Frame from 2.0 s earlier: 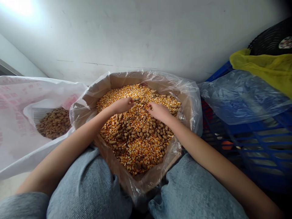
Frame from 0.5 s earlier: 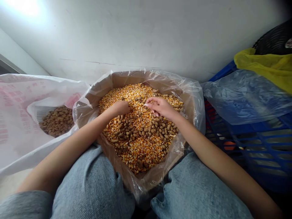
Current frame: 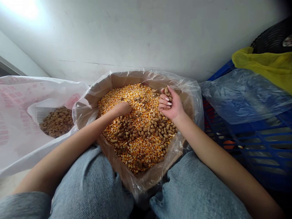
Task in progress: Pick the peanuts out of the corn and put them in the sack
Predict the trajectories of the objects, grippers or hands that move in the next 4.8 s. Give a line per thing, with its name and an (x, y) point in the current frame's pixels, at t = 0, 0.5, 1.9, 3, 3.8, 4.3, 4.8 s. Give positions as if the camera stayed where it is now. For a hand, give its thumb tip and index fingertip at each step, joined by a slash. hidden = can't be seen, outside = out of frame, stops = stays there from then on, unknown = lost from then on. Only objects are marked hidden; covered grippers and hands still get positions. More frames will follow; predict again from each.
handful of peanuts: (168, 95) (163, 98) (160, 101) hidden hidden hidden hidden
left hand: (131, 109)/(128, 111) (135, 91)/(133, 96) (133, 106)/(131, 104) outside/(0, 115) (129, 104)/(130, 98) (119, 107)/(122, 103) (126, 102)/(129, 98)
right hand: (168, 85)/(160, 91) (164, 86)/(156, 93) (156, 93)/(156, 95) (19, 86)/(25, 93) (134, 120)/(132, 118) (142, 104)/(140, 106) (159, 97)/(160, 105)

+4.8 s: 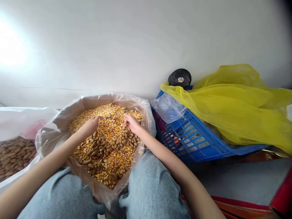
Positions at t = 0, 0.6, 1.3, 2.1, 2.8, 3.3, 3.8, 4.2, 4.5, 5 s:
handful of peanuts: hidden (128, 124) (130, 123) (131, 122) (131, 126) hidden hidden hidden (127, 139) (124, 131)
handful of peanuts: hidden hidden hidden (114, 136) (105, 128) hidden hidden hidden (113, 132) (98, 122)
left hand: (99, 122)/(102, 118) (111, 130)/(112, 128) (113, 129)/(113, 128) (117, 138)/(117, 138) (110, 119)/(109, 121) (120, 148)/(121, 140) (122, 147)/(121, 144) (119, 138)/(116, 140) (118, 124)/(113, 132) (96, 110)/(97, 119)
right hand: (124, 114)/(126, 120) (127, 118)/(126, 122) (130, 115)/(128, 118) (129, 115)/(127, 120) (125, 118)/(125, 121) (124, 135)/(125, 137) (127, 145)/(126, 139) (127, 146)/(125, 141) (124, 144)/(123, 138) (120, 135)/(121, 129)

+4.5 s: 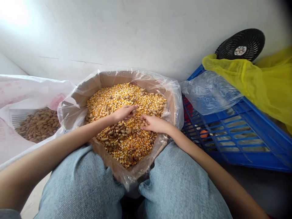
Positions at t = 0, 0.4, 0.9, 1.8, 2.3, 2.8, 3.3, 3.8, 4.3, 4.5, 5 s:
handful of peanuts: (145, 123) (143, 114) (136, 113) (57, 97) hidden hidden hidden hidden hidden hidden hidden
handful of peanuts: (131, 113) (116, 100) hidden hidden hidden hidden hidden hidden hidden hidden hidden
left hand: (138, 105)/(131, 114) (113, 85)/(115, 97) (4, 102)/(11, 101) outside (14, 106)/(20, 99) (95, 103)/(89, 100) (111, 99)/(109, 96) (111, 86)/(110, 84) (112, 88)/(113, 89) stops
right hand: (142, 128)/(141, 121) (140, 118)/(140, 112) (132, 116)/(134, 110) (49, 82)/(43, 89) (92, 77)/(92, 84) unknown

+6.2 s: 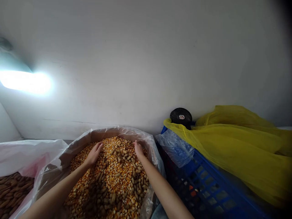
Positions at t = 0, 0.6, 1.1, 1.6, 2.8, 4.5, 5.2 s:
left hand: (102, 145)/(103, 144) (110, 150)/(112, 146) (107, 144)/(110, 141) (119, 128)/(117, 129) (114, 142)/(117, 147) unknown
right hand: (135, 140)/(130, 142) (115, 148)/(113, 145) (123, 139)/(120, 148) (126, 141)/(126, 140) (124, 144)/(119, 149) (123, 153)/(119, 150) (128, 148)/(128, 149)

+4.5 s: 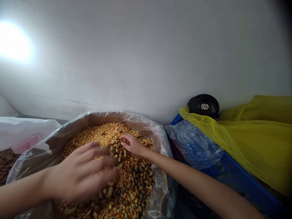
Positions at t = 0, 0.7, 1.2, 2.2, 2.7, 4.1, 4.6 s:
handful of peanuts: hidden (134, 143) (131, 139) (132, 140) (131, 149) (135, 142) (123, 147)
handful of peanuts: hidden (96, 140) hidden hidden (116, 128) (98, 143) (106, 145)
right hand: (123, 143)/(120, 139) (131, 138)/(131, 139) (129, 136)/(127, 138) (132, 131)/(129, 137) (128, 156)/(128, 151) (133, 133)/(134, 137) (118, 149)/(121, 149)

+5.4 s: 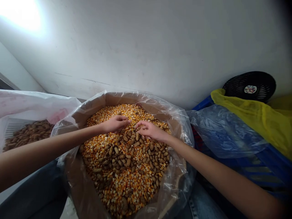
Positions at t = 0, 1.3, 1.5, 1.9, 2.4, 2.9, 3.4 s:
handful of peanuts: (143, 128) (149, 129) (141, 132) (142, 129) (142, 126) hidden hidden
handful of peanuts: hidden (121, 129) (104, 127) (72, 122) (25, 116) hidden hidden
left hand: (131, 122)/(128, 128) (128, 121)/(126, 129) (127, 141)/(129, 137) (126, 135)/(124, 133) (39, 111)/(40, 113) unknown
right hand: (139, 133)/(136, 130) (144, 120)/(143, 127) (136, 135)/(134, 132) (136, 132)/(135, 131) (136, 128)/(135, 128) outside/(2, 103) (168, 172)/(158, 155)

